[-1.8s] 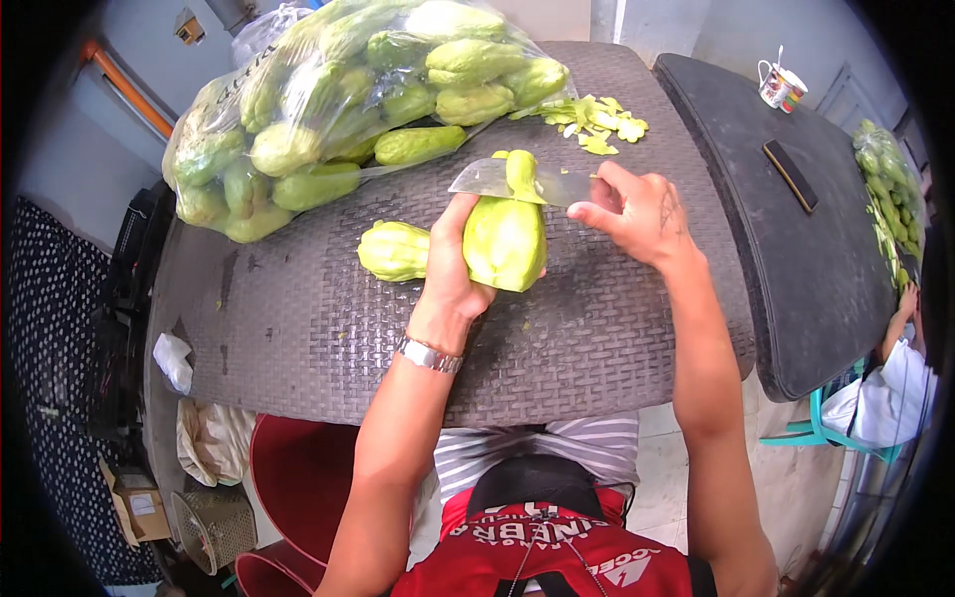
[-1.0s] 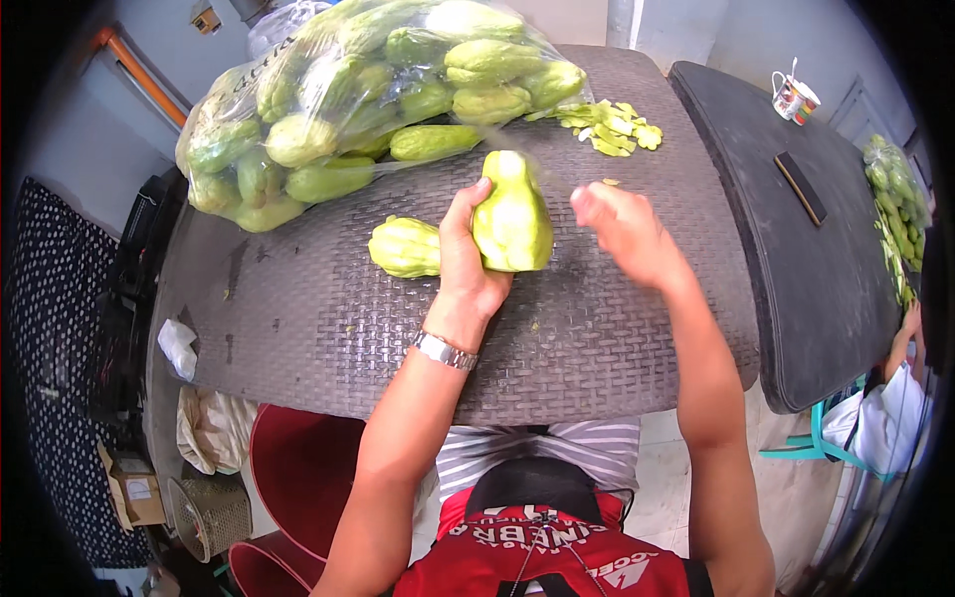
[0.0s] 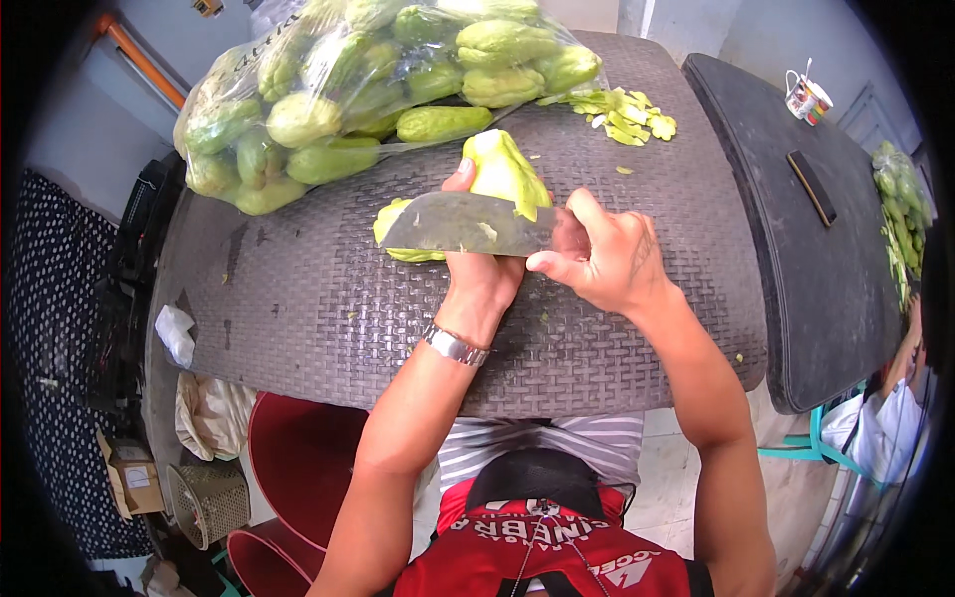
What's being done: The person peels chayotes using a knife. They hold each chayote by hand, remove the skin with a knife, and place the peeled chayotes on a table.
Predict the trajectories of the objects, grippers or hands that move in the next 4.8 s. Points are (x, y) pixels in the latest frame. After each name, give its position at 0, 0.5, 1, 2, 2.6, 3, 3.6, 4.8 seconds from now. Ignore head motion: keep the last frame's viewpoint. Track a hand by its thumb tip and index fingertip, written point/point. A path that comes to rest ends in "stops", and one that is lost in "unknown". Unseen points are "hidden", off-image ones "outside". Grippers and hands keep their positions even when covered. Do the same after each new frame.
partly peeled chayote: (503, 187) (505, 178) (524, 185) (539, 191) (537, 211) (537, 213) (538, 206) (520, 190)
knife with red handle: (500, 227) (520, 228) (504, 223) (516, 218) (552, 173) (551, 168) (588, 132) (498, 246)
left hand: (449, 164)/(510, 158) (458, 163)/(520, 149) (486, 170)/(539, 161) (479, 183)/(511, 166) (478, 177)/(525, 166) (494, 178)/(549, 173) (502, 164)/(558, 169) (473, 157)/(532, 162)
right hand: (525, 269)/(577, 226) (548, 260)/(596, 219) (542, 257)/(589, 217) (544, 254)/(596, 221) (577, 212)/(619, 200) (583, 207)/(622, 196) (617, 153)/(614, 216) (516, 280)/(577, 241)

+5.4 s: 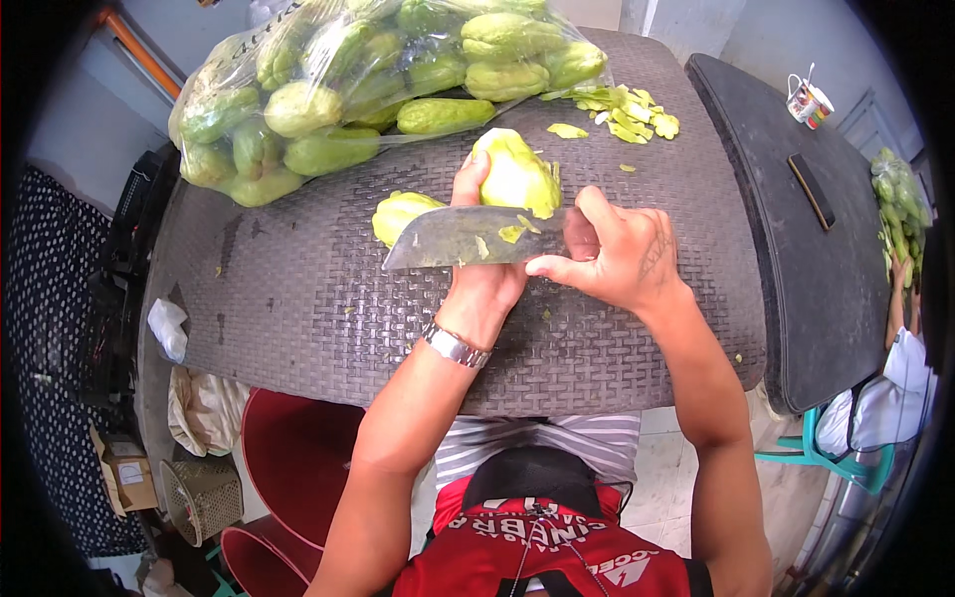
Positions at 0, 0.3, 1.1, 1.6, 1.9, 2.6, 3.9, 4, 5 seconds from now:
partly peeled chayote: (518, 182) (512, 193) (527, 176) (537, 178) (534, 177) (537, 178) (527, 188) stops
knife with red handle: (507, 236) (541, 174) (529, 194) (518, 228) (518, 241) (530, 207) (650, 136) (647, 131) (501, 239)
left hand: (472, 153)/(512, 147) (467, 158)/(505, 141) (469, 157)/(512, 142) (485, 162)/(525, 139) (488, 160)/(522, 135) (476, 164)/(524, 140) (487, 148)/(536, 148) (489, 149)/(536, 149) unknown
right hand: (532, 269)/(594, 231) (567, 220)/(623, 207) (558, 232)/(608, 212) (554, 251)/(602, 224) (557, 255)/(603, 224) (564, 240)/(608, 216) (661, 136)/(623, 194) (667, 134)/(625, 194) (523, 281)/(580, 233)

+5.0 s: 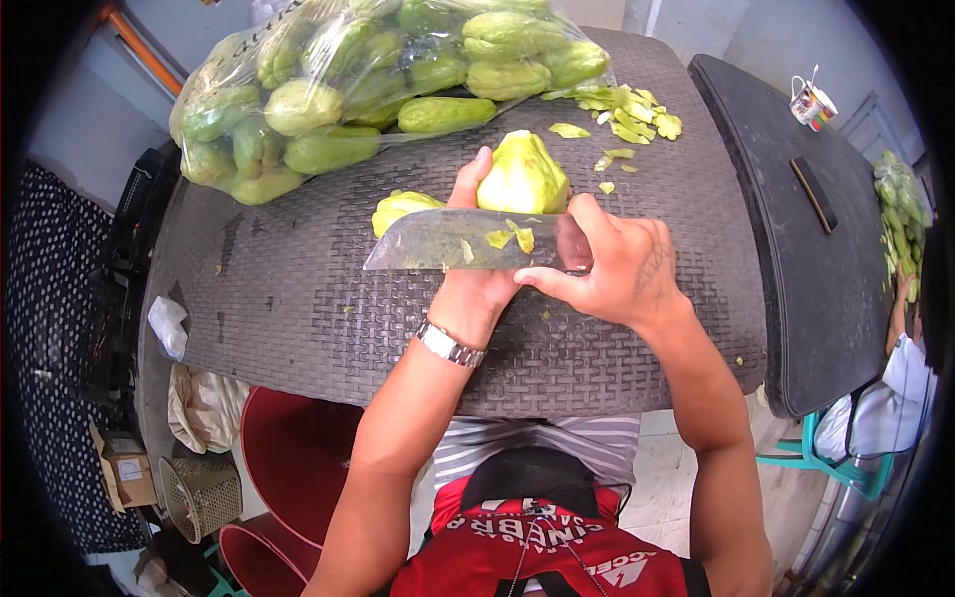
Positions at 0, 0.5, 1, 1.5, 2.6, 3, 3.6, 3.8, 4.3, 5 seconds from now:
partly peeled chayote: (527, 185) (525, 182) (518, 174) (528, 197) (532, 191) (531, 179) (532, 208) (536, 180) (544, 183) (529, 198)
knife with red handle: (500, 240) (511, 235) (533, 207) (546, 176) (575, 133) (503, 242) (547, 185) (518, 236) (532, 211) (601, 140)
right hand: (522, 283)/(580, 235) (542, 271)/(597, 239) (564, 249)/(614, 222) (580, 226)/(621, 214) (585, 181)/(613, 195) (536, 278)/(591, 239) (576, 232)/(625, 216) (552, 272)/(602, 233) (568, 250)/(620, 226) (616, 185)/(652, 192)

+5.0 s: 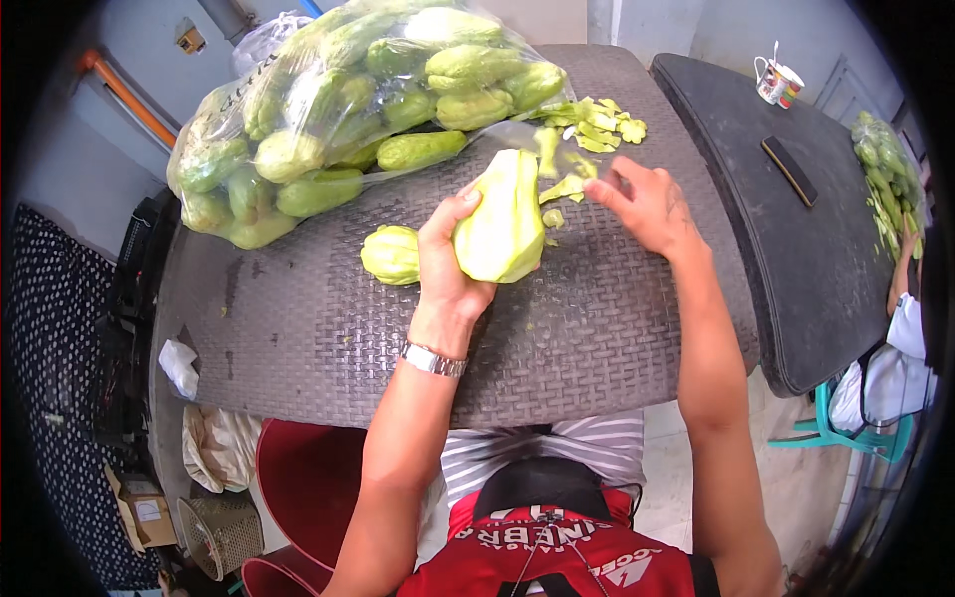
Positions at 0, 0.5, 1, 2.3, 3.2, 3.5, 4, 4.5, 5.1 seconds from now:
partly peeled chayote: (500, 219) (495, 211) (504, 203) (506, 231) (496, 204) (499, 195) (505, 197) (500, 220) (504, 195)
knife with red handle: (564, 155) (592, 160) (489, 265) (515, 204) (494, 210) (487, 244) (489, 257) (514, 194) (490, 254)
right hand: (582, 196)/(620, 197) (606, 148)/(582, 212) (524, 296)/(567, 249) (548, 240)/(594, 223) (530, 244)/(570, 230) (522, 276)/(566, 239) (525, 286)/(570, 248) (547, 233)/(593, 215) (528, 284)/(571, 246)

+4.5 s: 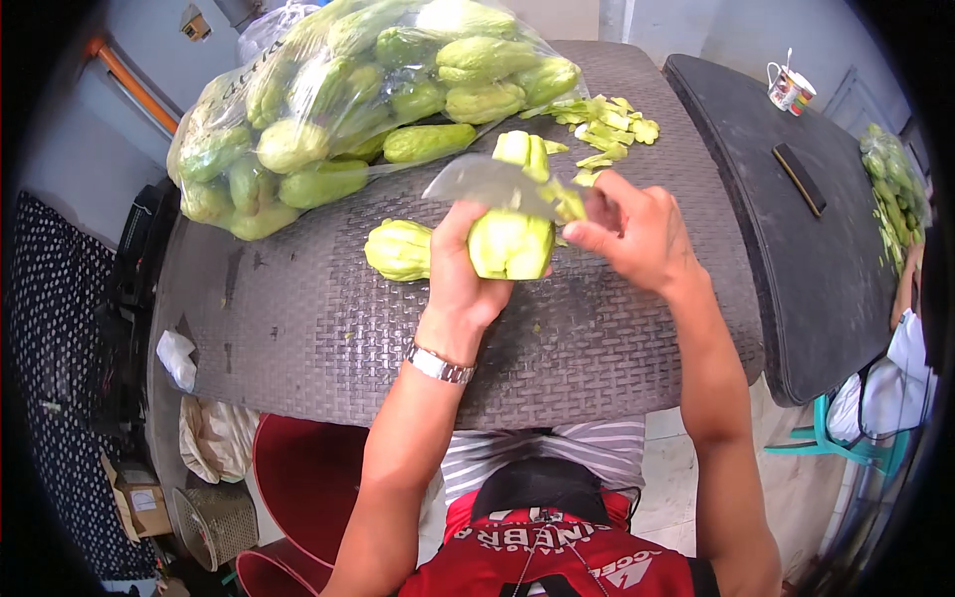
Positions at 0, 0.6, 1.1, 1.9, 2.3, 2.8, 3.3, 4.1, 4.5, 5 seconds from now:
partly peeled chayote: (512, 218) (517, 193) (505, 219) (511, 220) (495, 206) (491, 215) (510, 195) (497, 206) stops
knife with red handle: (527, 193) (501, 253) (538, 201) (551, 177) (590, 144) (604, 164) (491, 243) (482, 271) stops
left hand: (481, 191)/(525, 178) (479, 179)/(517, 167) (464, 194)/(510, 183) (476, 182)/(531, 185) (454, 176)/(513, 168) (445, 176)/(499, 178) (475, 183)/(509, 176) (458, 179)/(508, 176) stops
right hand: (560, 234)/(606, 217) (539, 286)/(583, 249) (562, 241)/(605, 226) (572, 212)/(608, 219) (607, 173)/(639, 205) (627, 145)/(583, 206) (533, 279)/(572, 241) (516, 305)/(550, 233) (516, 305)/(549, 227) (517, 308)/(553, 234)

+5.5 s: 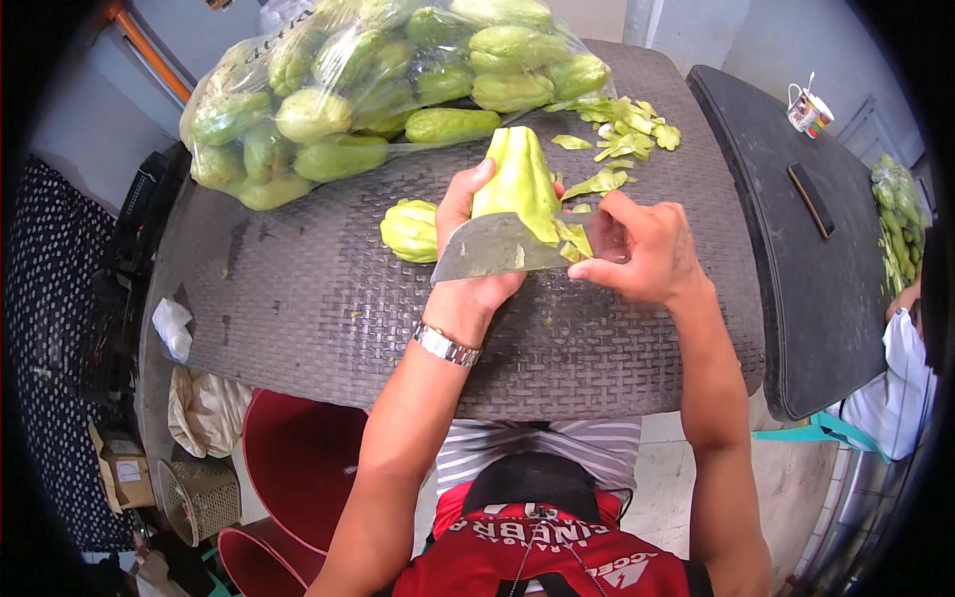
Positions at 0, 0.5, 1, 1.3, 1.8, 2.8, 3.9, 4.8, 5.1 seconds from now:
partly peeled chayote: (516, 190) (531, 186) (509, 191) (510, 198) (510, 186) (547, 211) (494, 190) (528, 194) (527, 193)
knife with red handle: (534, 243) (530, 240) (547, 220) (556, 208) (541, 200) (549, 207) (583, 200) (500, 253) (502, 252)
long strip of chayote peel: hidden hidden hidden hidden hidden hidden (579, 286) (631, 202) (631, 202)
left hand: (478, 164)/(532, 153) (505, 163)/(553, 163) (469, 162)/(527, 153) (472, 164)/(527, 154) (475, 166)/(516, 147) (485, 185)/(534, 170) (443, 163)/(512, 141) (488, 169)/(540, 165) (489, 168)/(540, 165)
right hand: (563, 280)/(609, 239) (565, 273)/(602, 229) (581, 258)/(617, 232) (583, 239)/(616, 236) (575, 240)/(618, 231) (584, 234)/(624, 216) (582, 257)/(628, 224) (532, 298)/(583, 238) (533, 292)/(583, 233)

